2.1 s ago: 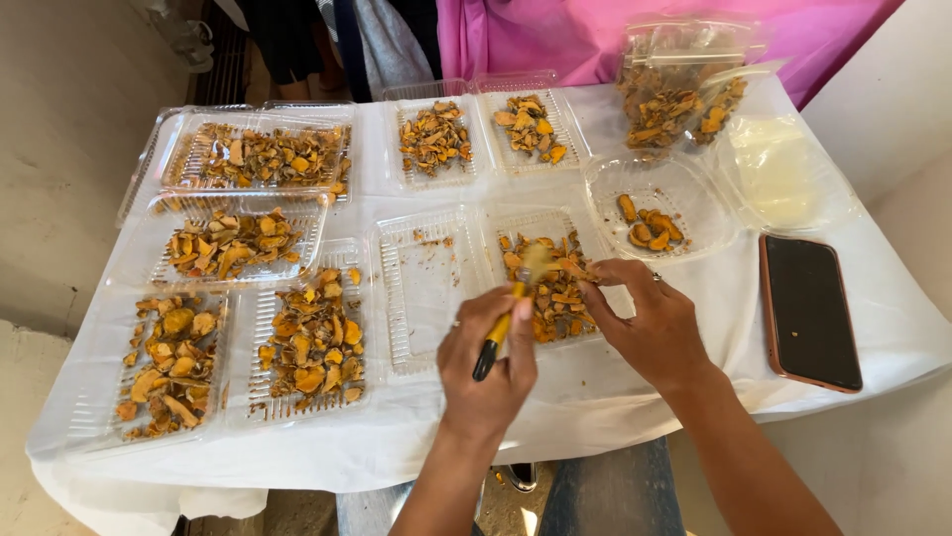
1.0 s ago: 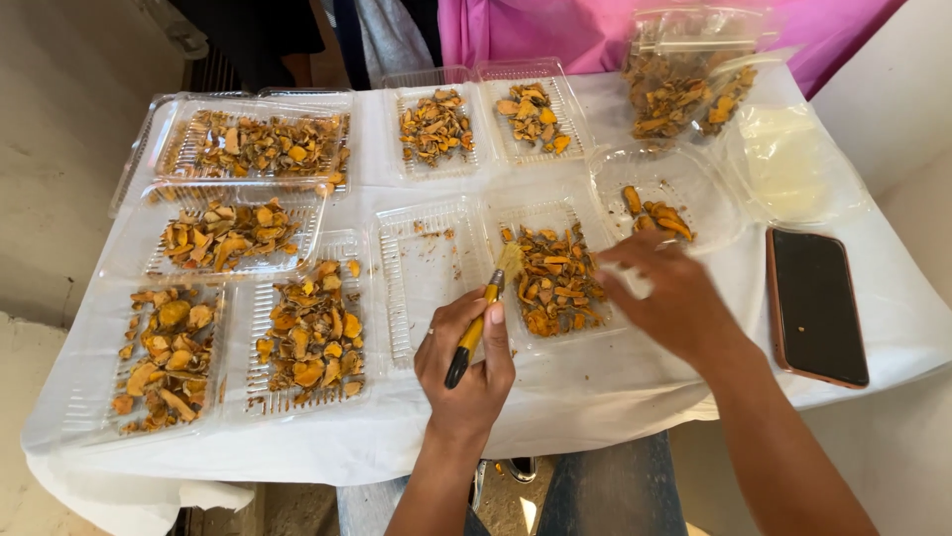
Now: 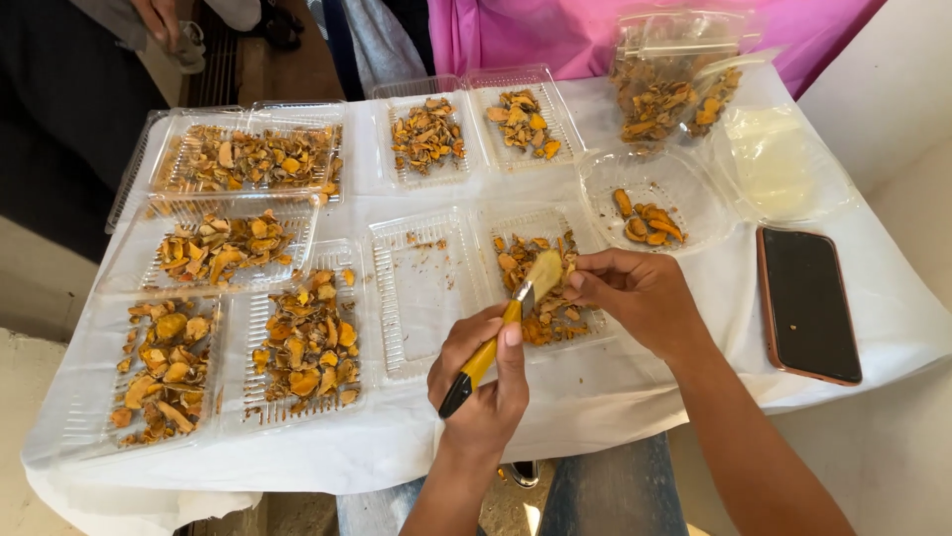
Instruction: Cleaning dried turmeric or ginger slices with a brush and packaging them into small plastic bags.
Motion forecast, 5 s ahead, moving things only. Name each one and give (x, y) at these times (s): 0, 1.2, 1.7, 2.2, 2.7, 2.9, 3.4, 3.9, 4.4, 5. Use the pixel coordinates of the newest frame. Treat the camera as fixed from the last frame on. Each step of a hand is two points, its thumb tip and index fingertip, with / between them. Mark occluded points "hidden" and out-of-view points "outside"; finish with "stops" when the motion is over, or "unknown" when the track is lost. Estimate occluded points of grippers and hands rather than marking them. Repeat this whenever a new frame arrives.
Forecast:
yellow-handled paintbrush: (506, 326) (482, 326) (485, 328) (482, 337) (506, 327) (522, 325) (495, 312) (473, 323) (449, 337) (540, 333)
dried turmeric slice: (570, 272) (648, 241) (651, 220) hidden hidden hidden hidden hidden hidden hidden
dried turmeric slice: hidden hidden hidden hidden hidden hidden hidden hidden (511, 263) (572, 265)
left hand: (513, 336)/(495, 326) (491, 330)/(475, 323) (493, 336)/(475, 331) (492, 345)/(473, 337) (514, 339)/(501, 325) (532, 339)/(520, 326) (505, 321)/(489, 312) (481, 331)/(465, 321) (456, 347)/(434, 339) (559, 348)/(540, 337)
right hand: (573, 284)/(570, 266) (656, 256)/(655, 247) (657, 234)/(661, 232) (554, 277)/(564, 279) (573, 274)/(566, 266) (571, 278)/(564, 272) (579, 288)/(579, 281) (678, 244)/(681, 217) (526, 267)/(524, 266) (571, 267)/(570, 267)

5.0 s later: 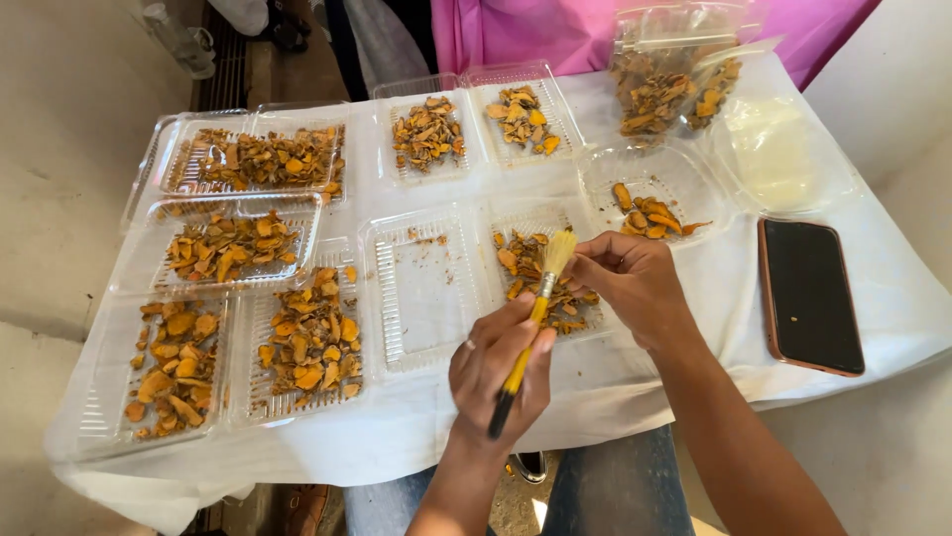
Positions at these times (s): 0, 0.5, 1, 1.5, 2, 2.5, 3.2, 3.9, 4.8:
yellow-handled paintbrush: (533, 326) (503, 332) (475, 303) (476, 326) (470, 334) (506, 324) (506, 334) (478, 340) (481, 306)
dried turmeric slice: (568, 259) (563, 251) (599, 242) (628, 236) (657, 230) (657, 230) hidden hidden hidden
dried turmeric slice: hidden hidden hidden hidden (558, 276) (572, 246) (595, 235) hidden hidden
left hand: (552, 340)/(532, 330) (521, 337)/(510, 328) (478, 303)/(472, 297) (489, 331)/(471, 328) (479, 341)/(461, 337) (514, 342)/(494, 330) (519, 334)/(511, 332) (490, 346)/(472, 343) (476, 305)/(463, 308)
right hand: (567, 262)/(567, 262) (575, 256)/(577, 255) (618, 252)/(618, 253) (591, 274)/(589, 263) (559, 280)/(554, 278) (581, 250)/(575, 244) (602, 242)/(598, 242) (523, 313)/(528, 302) (591, 269)/(595, 278)

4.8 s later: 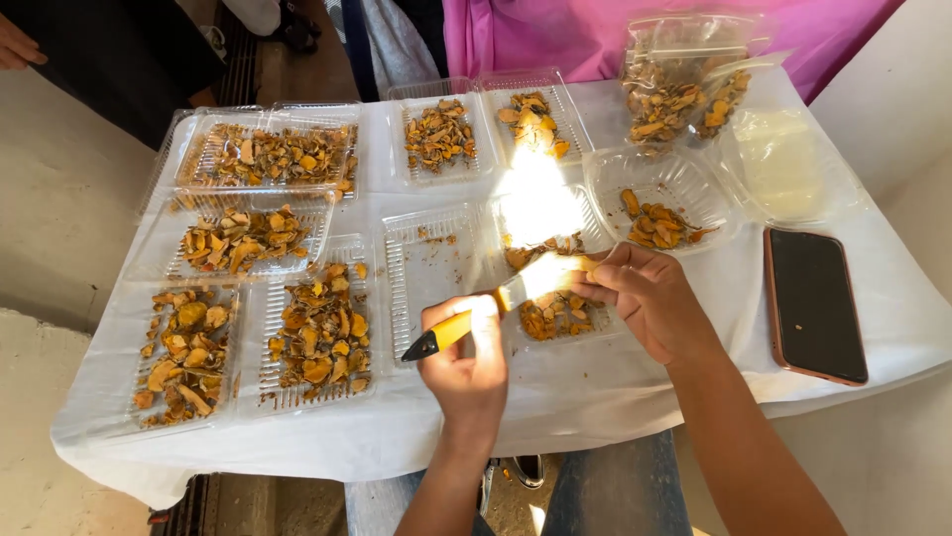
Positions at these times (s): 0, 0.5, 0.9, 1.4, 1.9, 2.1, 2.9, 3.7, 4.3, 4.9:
yellow-handled paintbrush: (491, 305) (510, 315) (490, 321) (488, 337) (487, 339) (487, 337) (491, 316) (495, 331) (474, 333) (482, 332)
dried turmeric slice: (586, 266) (579, 278) (665, 231) hidden hidden hidden hidden hidden hidden hidden
dried turmeric slice: hidden hidden hidden hidden hidden hidden (569, 267) (676, 220) hidden hidden
left hand: (486, 304)/(473, 306) (529, 307)/(521, 311) (497, 322)/(492, 325) (500, 345)/(485, 340) (499, 344)/(484, 339) (500, 347)/(484, 339) (494, 325)/(477, 315) (509, 343)/(487, 336) (485, 348)/(464, 341) (495, 342)/(482, 340)
right hand: (599, 273)/(602, 281) (588, 292)/(590, 296) (672, 241)/(668, 232) (565, 311)/(582, 305) (564, 320)/(582, 322) (565, 310)/(585, 318) (584, 263)/(582, 261) (676, 221)/(686, 227) (570, 262)/(561, 262) (558, 259)/(581, 267)

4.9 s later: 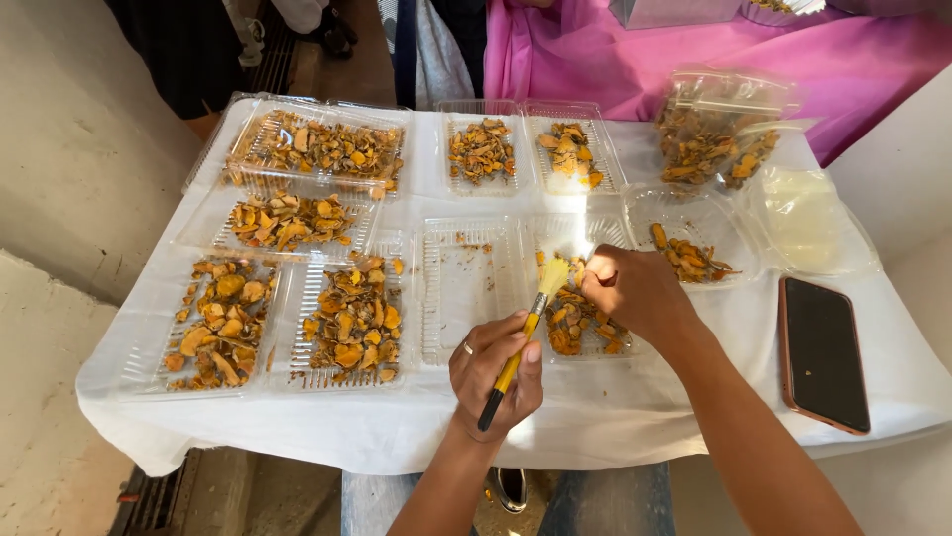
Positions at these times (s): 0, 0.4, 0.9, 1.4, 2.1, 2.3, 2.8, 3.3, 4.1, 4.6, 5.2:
yellow-handled paintbrush: (525, 335) (569, 334) (581, 331) (542, 302) (526, 301) (509, 330) (503, 338) (530, 333) (534, 305) (517, 315) (522, 339)
dried turmeric slice: (583, 274) (605, 276) (616, 277) (625, 278) (633, 280) (713, 238) hidden hidden hidden hidden hidden
dried turmeric slice: hidden hidden hidden hidden hidden hidden (544, 270) (581, 270) (618, 304) (682, 257) hidden
left hand: (536, 346)/(524, 343) (584, 347)/(579, 344) (583, 343)/(582, 347) (539, 304)/(540, 296) (531, 296)/(532, 291) (522, 337)/(507, 329) (514, 345)/(506, 343) (544, 337)/(534, 337) (534, 307)/(533, 309) (520, 318)/(516, 316) (532, 343)/(524, 345)
right hand: (587, 279)/(609, 290) (605, 285)/(606, 288) (621, 283)/(626, 285) (630, 281)/(628, 264) (639, 277)/(641, 263) (726, 241)/(713, 224) (550, 277)/(550, 277) (589, 280)/(588, 276) (623, 309)/(617, 308) (689, 264)/(701, 264) (579, 296)/(579, 291)

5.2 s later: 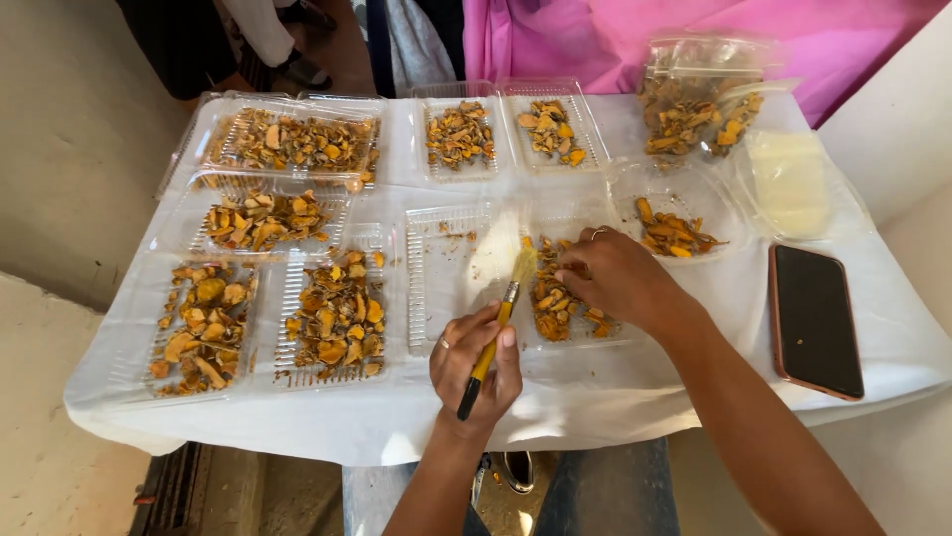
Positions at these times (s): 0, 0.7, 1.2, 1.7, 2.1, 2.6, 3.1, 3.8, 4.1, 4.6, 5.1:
yellow-handled paintbrush: (498, 325) (532, 302) (526, 298) (502, 287) (494, 309) (498, 322) (495, 329) (548, 335) (493, 330) stops
dried turmeric slice: hidden (584, 247) (585, 252) (587, 251) (674, 215) hidden hidden hidden hidden hidden hidden
dried turmeric slice: hidden hidden hidden hidden hidden hidden (560, 293) (581, 274) (696, 221) hidden hidden
left hand: (509, 328)/(502, 331) (533, 308)/(525, 307) (530, 309)/(518, 294) (504, 290)/(498, 279) (503, 316)/(489, 308) (506, 330)/(492, 325) (507, 338)/(490, 330) (562, 342)/(547, 339) (503, 339)/(488, 331) (502, 346)/(484, 340) (499, 347)/(480, 339)
right hand: (563, 277)/(563, 273) (590, 252)/(580, 244) (590, 262)/(583, 256) (601, 270)/(596, 259) (687, 224)/(682, 217) (601, 282)/(589, 267) (564, 296)/(559, 293) (584, 278)/(582, 273) (709, 220)/(713, 219) (558, 329)/(563, 321) (563, 295)/(568, 294)

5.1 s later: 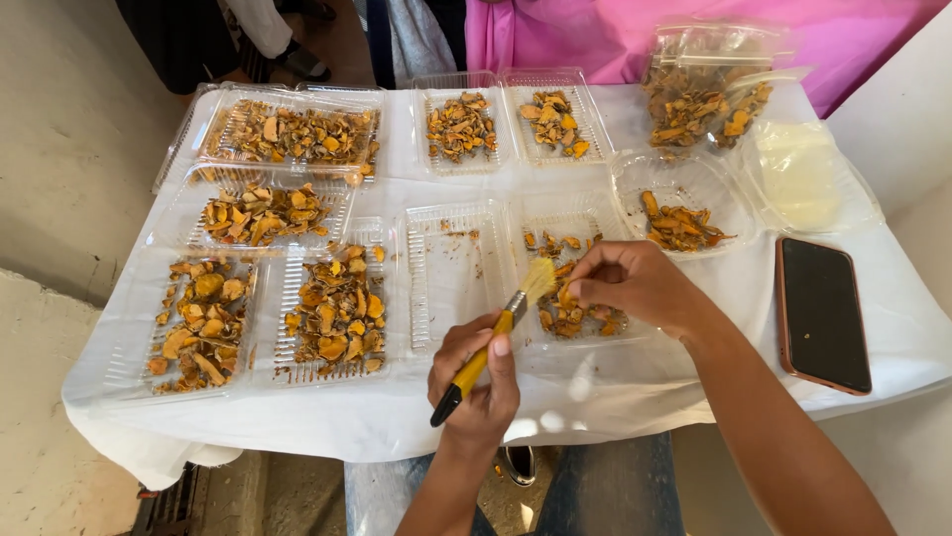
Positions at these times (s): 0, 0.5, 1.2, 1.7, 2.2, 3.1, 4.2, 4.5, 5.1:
yellow-handled paintbrush: (497, 333) (559, 322) (548, 331) (520, 328) (517, 339) (538, 336) (552, 329) (555, 328) (511, 336)
dried turmeric slice: (567, 292) (592, 270) (606, 245) hidden hidden hidden hidden hidden hidden
dried turmeric slice: hidden hidden hidden hidden (571, 275) (600, 260) hidden hidden hidden
left hand: (504, 343)/(485, 335) (569, 334)/(559, 324) (563, 342)/(555, 332) (532, 341)/(516, 331) (528, 348)/(513, 341) (547, 344)/(535, 335) (564, 349)/(548, 332) (566, 345)/(549, 331) (520, 343)/(506, 335)
right hand: (569, 290)/(573, 289) (595, 270)/(597, 268) (614, 256)/(624, 253) (679, 220)/(691, 211) (590, 287)/(584, 286) (610, 266)/(608, 259) (594, 274)/(588, 265) (597, 263)/(591, 264) (672, 232)/(665, 218)

